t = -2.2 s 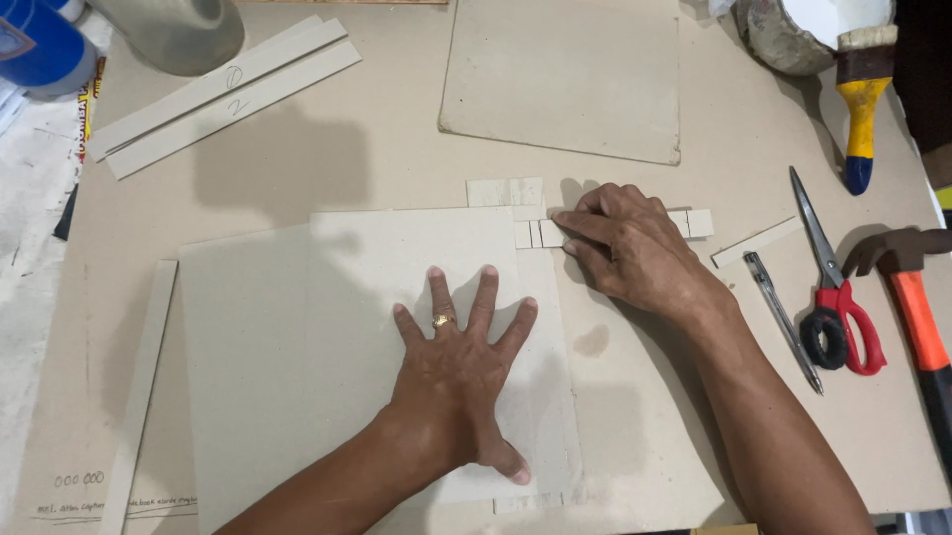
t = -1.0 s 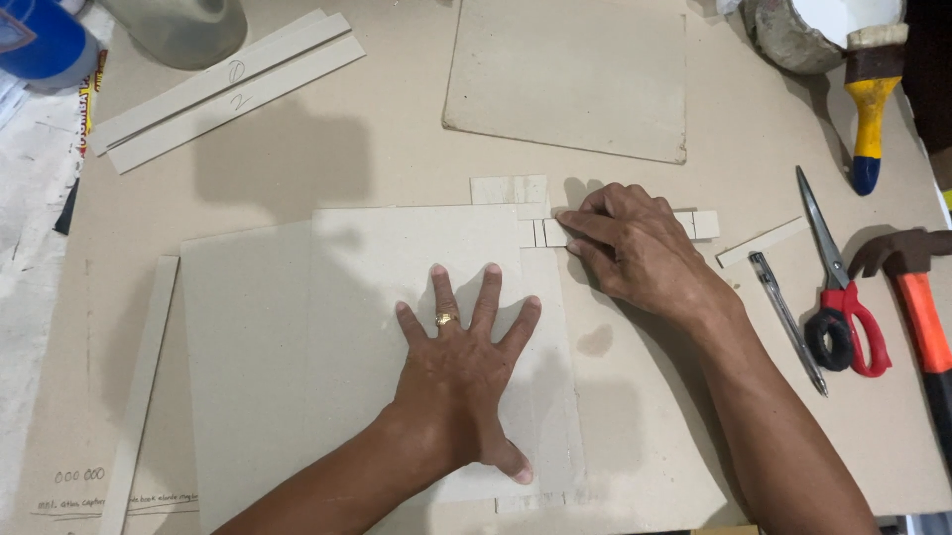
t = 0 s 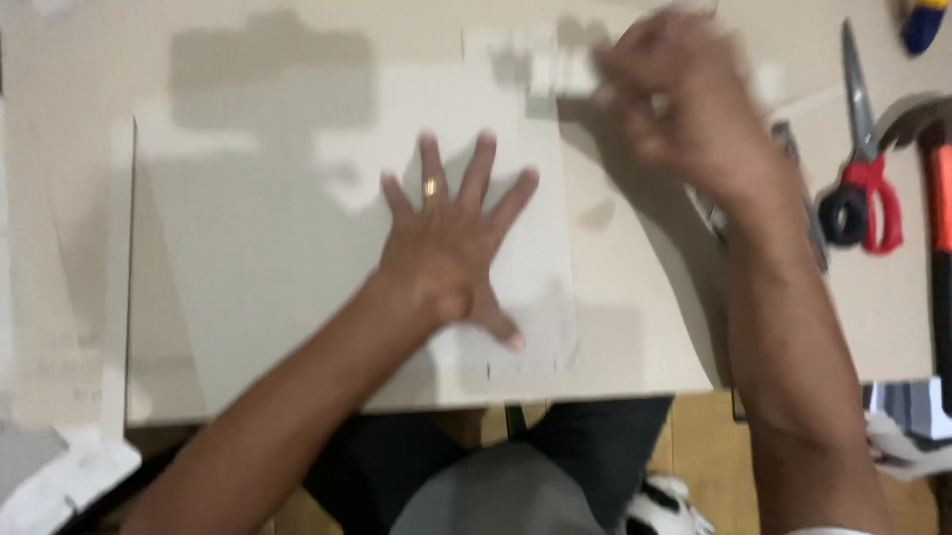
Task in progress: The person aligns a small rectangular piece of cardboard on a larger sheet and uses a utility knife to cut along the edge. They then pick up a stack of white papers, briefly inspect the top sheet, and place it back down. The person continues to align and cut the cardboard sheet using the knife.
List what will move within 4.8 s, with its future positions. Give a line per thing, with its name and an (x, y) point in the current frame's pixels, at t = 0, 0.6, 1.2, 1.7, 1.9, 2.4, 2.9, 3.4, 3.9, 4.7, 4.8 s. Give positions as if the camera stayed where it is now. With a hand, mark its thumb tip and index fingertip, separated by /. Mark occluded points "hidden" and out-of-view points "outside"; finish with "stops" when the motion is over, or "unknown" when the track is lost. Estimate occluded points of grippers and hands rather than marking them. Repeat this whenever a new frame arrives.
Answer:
short cardboard strip with black marks: (632, 77) (653, 316) (640, 318) (639, 316) (641, 318) (641, 316) (747, 96) (747, 79) stops
black utility knife: (711, 211) (711, 211) (711, 211) (711, 211) (711, 211) (711, 211) (711, 211) (710, 245) (650, 250) (575, 183) (566, 158)
left hand: (518, 349)/(530, 172) (525, 360)/(531, 181) (530, 358)/(530, 179) (529, 357)/(530, 177) (528, 357)/(530, 177) (531, 357)/(530, 177) (515, 337)/(513, 162) (510, 336)/(503, 158) (508, 315)/(508, 146) (503, 320)/(502, 132) (501, 320)/(501, 131)
right hand: (610, 94)/(594, 76) (605, 350)/(585, 313) (593, 350)/(575, 317) (595, 350)/(576, 317) (594, 351)/(576, 318) (593, 350)/(576, 318) (720, 150)/(740, 90) (725, 311)/(735, 256) (647, 305)/(657, 262) (564, 222)/(590, 161) (553, 191)/(577, 135)

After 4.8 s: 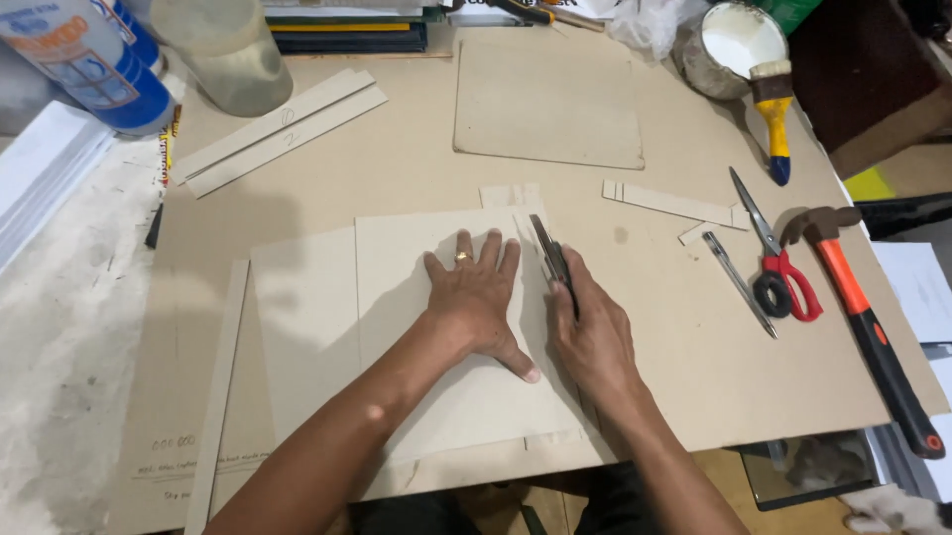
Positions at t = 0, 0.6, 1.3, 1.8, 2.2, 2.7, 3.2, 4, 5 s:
black utility knife: (556, 267) (530, 243) (520, 240) (541, 342) (571, 465) (621, 483) (540, 254) (526, 243) (581, 478)
right hand: (556, 286)/(565, 248) (538, 262)/(545, 228) (531, 261)/(535, 227) (548, 380)/(555, 328) (577, 533)/(588, 457) (626, 520)/(637, 455) (547, 281)/(553, 245) (529, 264)/(533, 231) outside/(594, 474)

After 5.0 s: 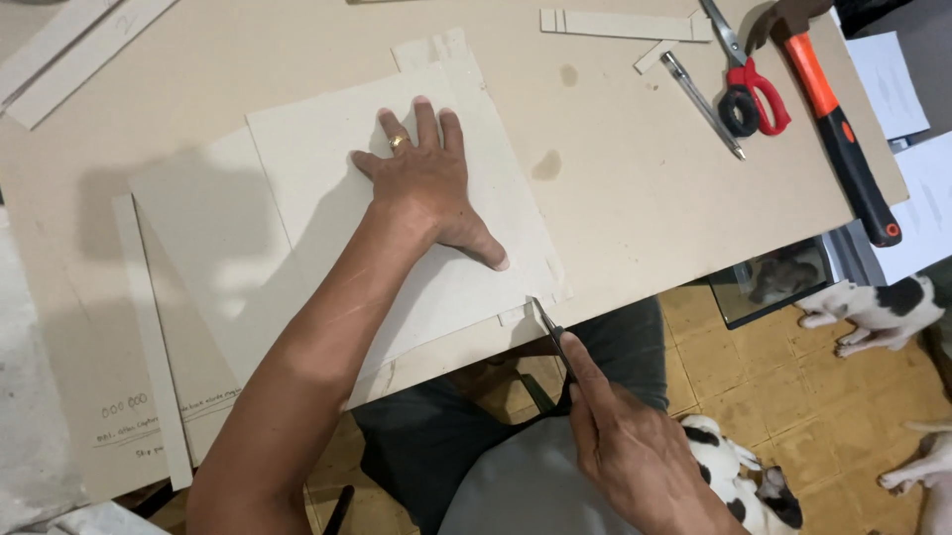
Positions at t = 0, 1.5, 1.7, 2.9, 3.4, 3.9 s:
black utility knife: (556, 337) (460, 102) (464, 101) (509, 153) (467, 105) (497, 177)
right hand: (573, 405)/(572, 331) (470, 124)/(467, 84) (477, 123)/(465, 88) (519, 186)/(512, 132) (477, 126)/(473, 84) (501, 200)/(493, 167)

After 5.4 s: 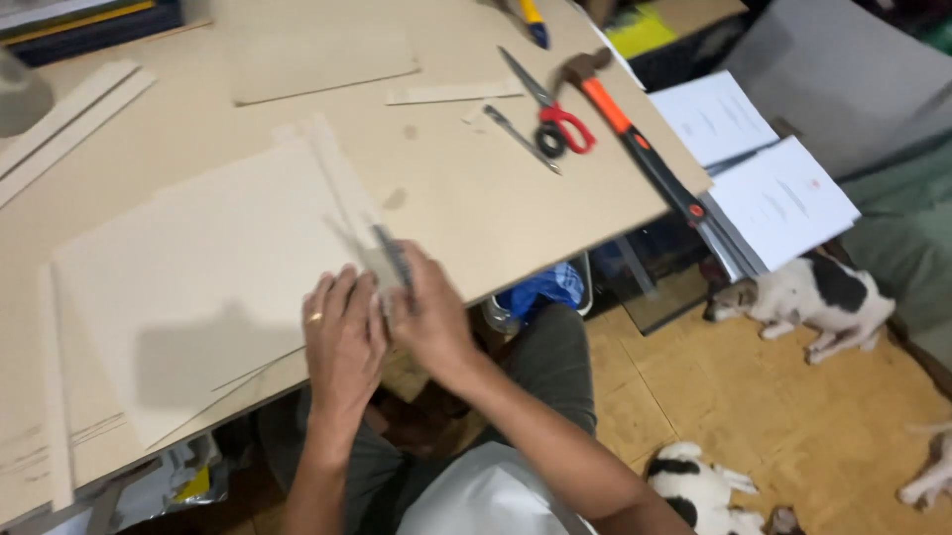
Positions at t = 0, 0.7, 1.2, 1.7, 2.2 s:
black utility knife: (397, 262) (447, 259) (511, 190) stops
ballpoint pen: (522, 140) (522, 140) (522, 140) (437, 187) (325, 250)
long plain cardboard strip: (357, 215) (352, 282) (300, 319) (275, 314) (269, 310)
left hand: (376, 301)/(372, 274) (304, 359)/(303, 343) (249, 419)/(255, 402) (260, 416)/(239, 389) (266, 405)/(231, 390)
right hand: (391, 292)/(394, 237) (424, 267)/(431, 233) (552, 153)/(540, 141) (522, 105)/(528, 110) (323, 241)/(316, 256)

